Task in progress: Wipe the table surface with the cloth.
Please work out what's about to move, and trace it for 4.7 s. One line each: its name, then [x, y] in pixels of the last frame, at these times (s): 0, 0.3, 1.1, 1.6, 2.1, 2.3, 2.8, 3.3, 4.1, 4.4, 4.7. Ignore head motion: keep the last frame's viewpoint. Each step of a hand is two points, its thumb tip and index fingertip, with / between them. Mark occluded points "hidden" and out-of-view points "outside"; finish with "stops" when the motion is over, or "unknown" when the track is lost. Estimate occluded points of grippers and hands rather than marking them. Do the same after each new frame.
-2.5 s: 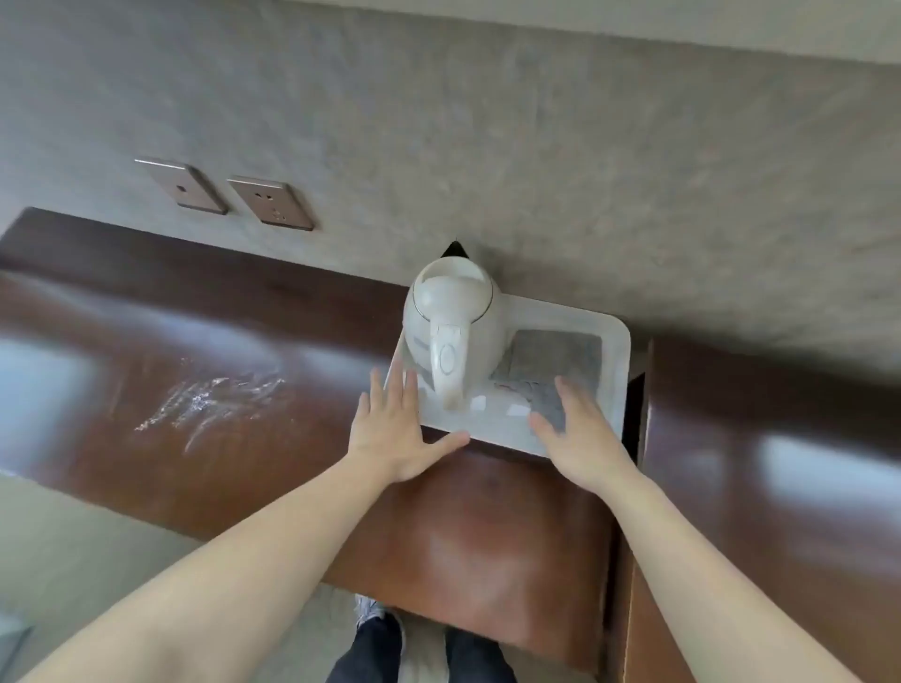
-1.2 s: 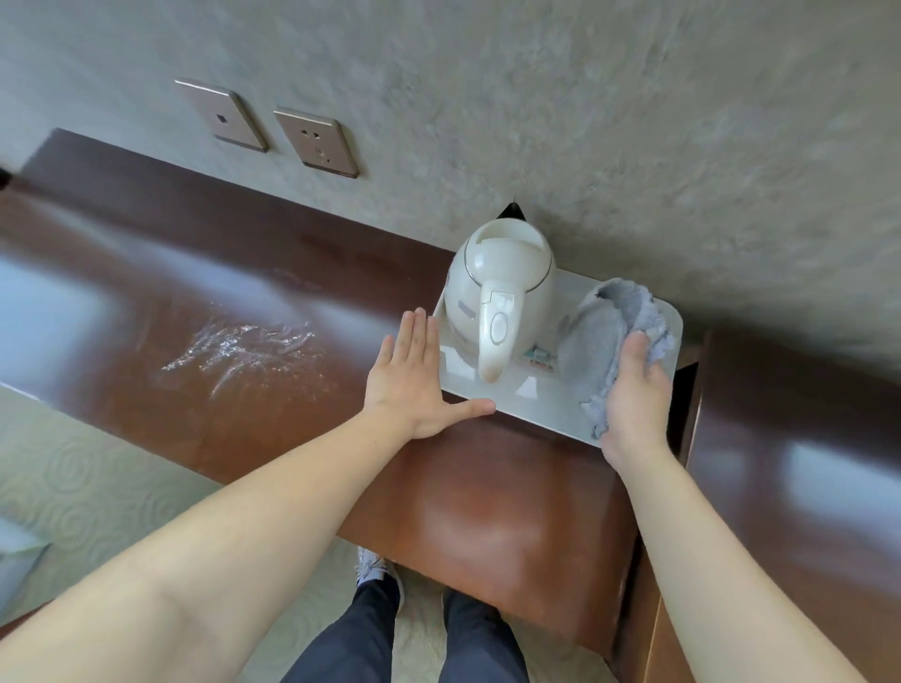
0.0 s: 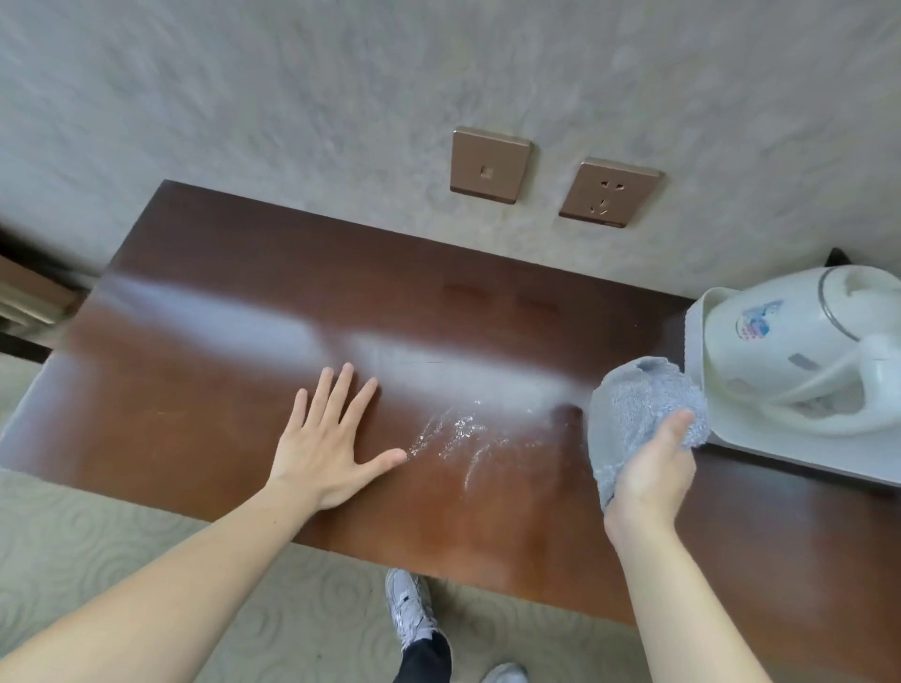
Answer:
gray cleaning cloth: [636, 415] [693, 352] [564, 302] [461, 283] [521, 296] [415, 276] [563, 306] [502, 305] [513, 472] [554, 358] [501, 471]
left hand: [402, 449]/[368, 374] [411, 371]/[396, 317] [410, 368]/[397, 326] [408, 366]/[397, 327] [409, 365]/[397, 326] [407, 362]/[395, 327] [407, 364]/[396, 320] [413, 375]/[396, 319] [412, 369]/[395, 316] [398, 361]/[392, 319] [388, 415]/[384, 361]
right hand: [688, 408]/[647, 412] [705, 357]/[672, 372] [521, 276]/[565, 270] [441, 283]/[455, 250] [497, 287]/[540, 272] [396, 276]/[418, 244] [546, 308]/[581, 288] [483, 314]/[507, 280] [499, 484]/[541, 452] [549, 350]/[572, 329] [495, 475]/[521, 436]

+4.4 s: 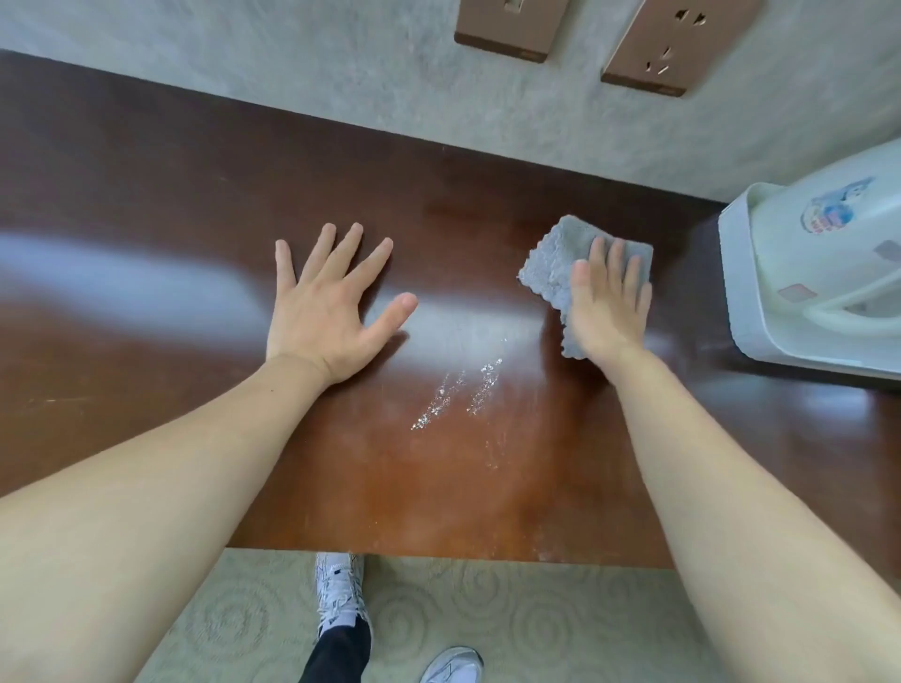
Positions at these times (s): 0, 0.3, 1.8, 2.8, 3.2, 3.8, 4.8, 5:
gray cleaning cloth: [587, 279] [554, 420] [621, 261] [550, 204] [494, 231] [422, 210] [481, 449] [468, 484]
left hand: [407, 293]/[383, 242] [405, 365]/[381, 298] [394, 432]/[355, 348] [396, 426]/[355, 347] [395, 426]/[355, 349] [395, 426]/[356, 346] [394, 424]/[358, 342] [388, 418]/[357, 343]
right hand: [584, 268]/[603, 243] [554, 425]/[570, 375] [608, 252]/[650, 240] [531, 201]/[567, 178] [483, 240]/[508, 195] [405, 220]/[417, 173] [478, 471]/[487, 408] [441, 505]/[474, 444]

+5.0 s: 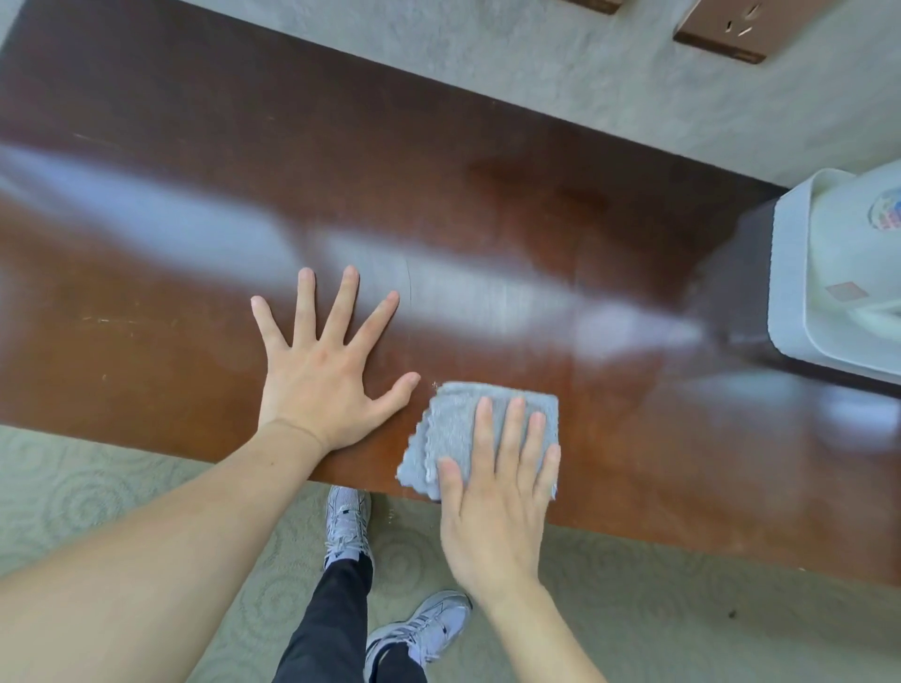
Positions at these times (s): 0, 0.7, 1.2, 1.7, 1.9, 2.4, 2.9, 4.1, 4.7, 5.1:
gray cleaning cloth: [481, 442] [468, 421] [509, 233] [429, 425] [448, 327] [445, 229] [465, 209] [486, 318] [455, 166] [413, 405]
left hand: [411, 371]/[388, 296] [400, 361]/[376, 294] [393, 353]/[355, 286] [359, 319]/[325, 269] [359, 306]/[332, 242] [357, 290]/[321, 214] stops
right hand: [454, 458]/[491, 405] [440, 440]/[483, 388] [479, 230]/[526, 197] [399, 441]/[434, 381] [416, 323]/[460, 273] [416, 239]/[451, 190] [439, 207]/[476, 170] [458, 327]/[501, 283] [424, 171]/[453, 129] [378, 417]/[420, 366]

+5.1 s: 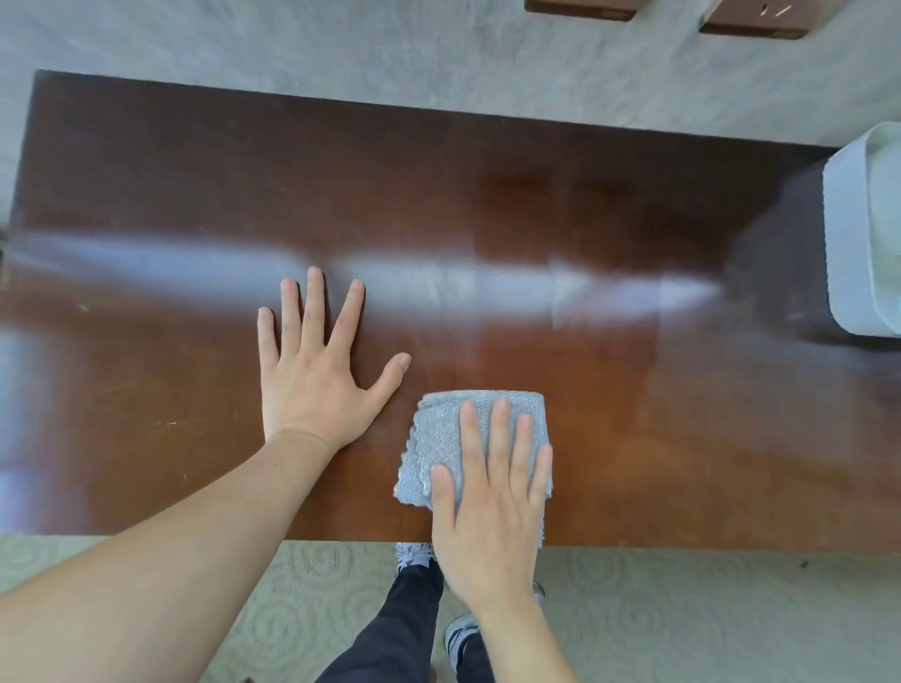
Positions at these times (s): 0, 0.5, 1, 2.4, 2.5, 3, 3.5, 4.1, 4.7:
gray cleaning cloth: [476, 453] [489, 283] [435, 464] [715, 421] [734, 381] [763, 203] [729, 416] [726, 344] [724, 185]
left hand: [399, 349]/[350, 282] [399, 352]/[349, 284] [398, 351]/[350, 281] [659, 332]/[630, 262] [659, 332]/[628, 266] [649, 329]/[621, 268] [646, 324]/[625, 266] [643, 325]/[622, 264] [639, 328]/[619, 267]
right hand: [445, 470]/[476, 413] [464, 297]/[496, 245] [404, 464]/[450, 415] [694, 428]/[725, 381] [712, 386]/[742, 340] [742, 216]/[765, 170] [706, 419]/[731, 374] [701, 358]/[730, 309] [710, 190]/[730, 144]

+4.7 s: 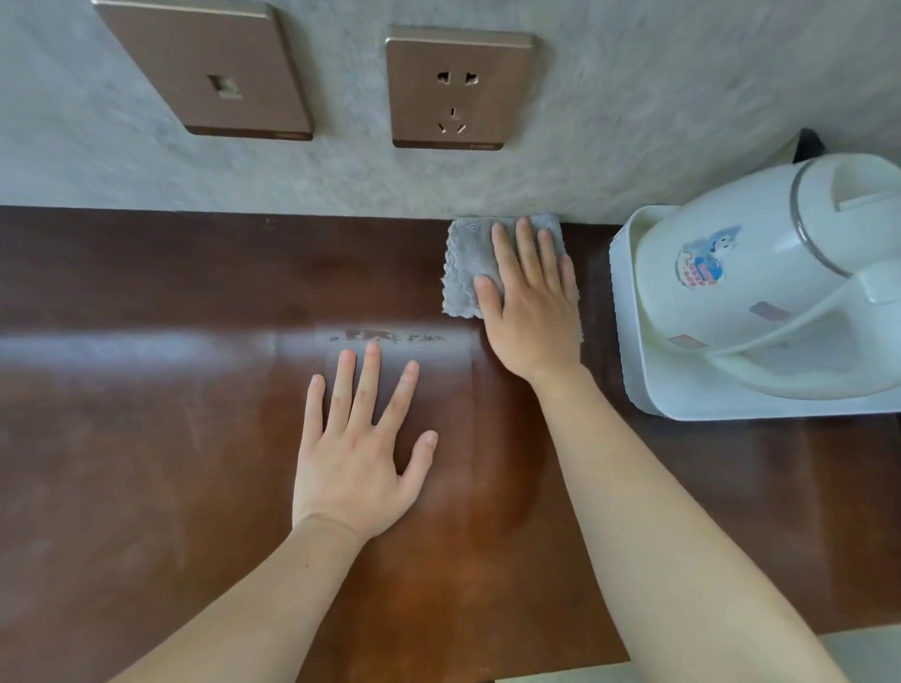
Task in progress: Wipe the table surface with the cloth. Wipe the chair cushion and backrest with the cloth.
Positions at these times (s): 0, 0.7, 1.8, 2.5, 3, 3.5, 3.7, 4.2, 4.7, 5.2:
gray cleaning cloth: [507, 270] [509, 563] [521, 427] [497, 562] [551, 288] [477, 602] [480, 604] outside hidden hidden
left hand: [424, 429]/[403, 363] [426, 430]/[405, 363] [426, 431]/[404, 364] [426, 429]/[404, 361] [425, 431]/[403, 365] [417, 442]/[402, 386] [409, 462]/[397, 433] outside unknown
right hand: [490, 277]/[509, 230] [483, 571]/[510, 509] [491, 432]/[522, 379] [467, 568]/[507, 514] [527, 299]/[557, 259] [454, 612]/[478, 548] [481, 615]/[473, 564] outside unknown

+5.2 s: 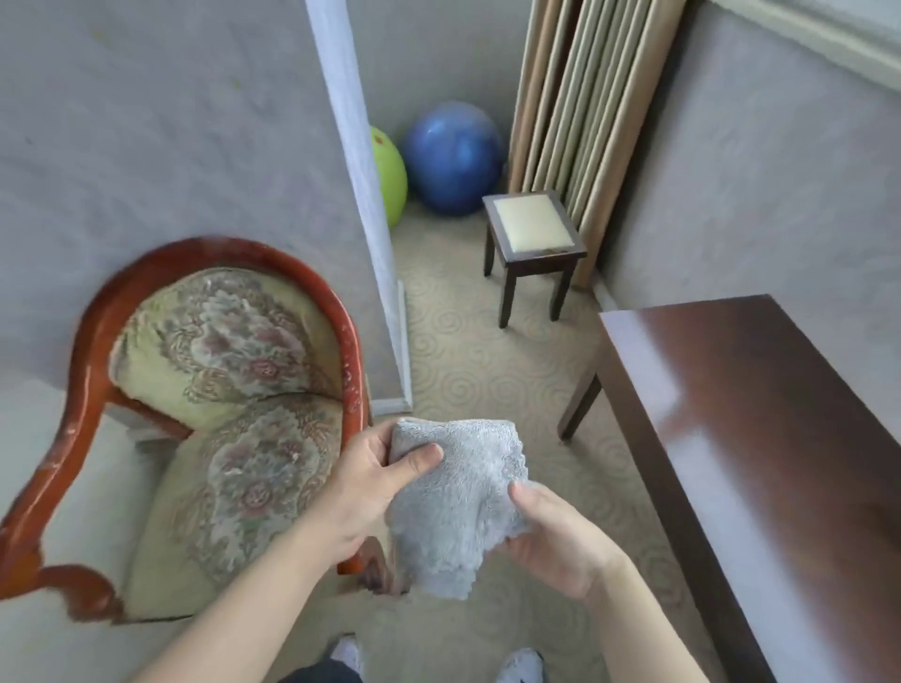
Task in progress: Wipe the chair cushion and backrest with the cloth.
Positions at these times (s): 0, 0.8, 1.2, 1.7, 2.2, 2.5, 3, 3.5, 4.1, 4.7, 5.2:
gray cleaning cloth: [453, 499] [250, 500] [321, 448] [271, 460] [266, 472] [268, 469] [249, 475] [299, 431] [342, 450] [268, 464] [265, 491]
left hand: [446, 452]/[446, 437] [167, 525]/[173, 520] [226, 488]/[196, 470] [239, 492]/[207, 472] [232, 502]/[203, 476] stops
right hand: [490, 482]/[455, 486] [261, 477]/[255, 487] [318, 441]/[324, 453] [247, 471]/[260, 451] [257, 492]/[255, 472] [249, 488]/[258, 465] [240, 501]/[235, 481] [276, 436]/[290, 418] [331, 461]/[346, 443] [251, 481]/[259, 458] [246, 514]/[249, 487]

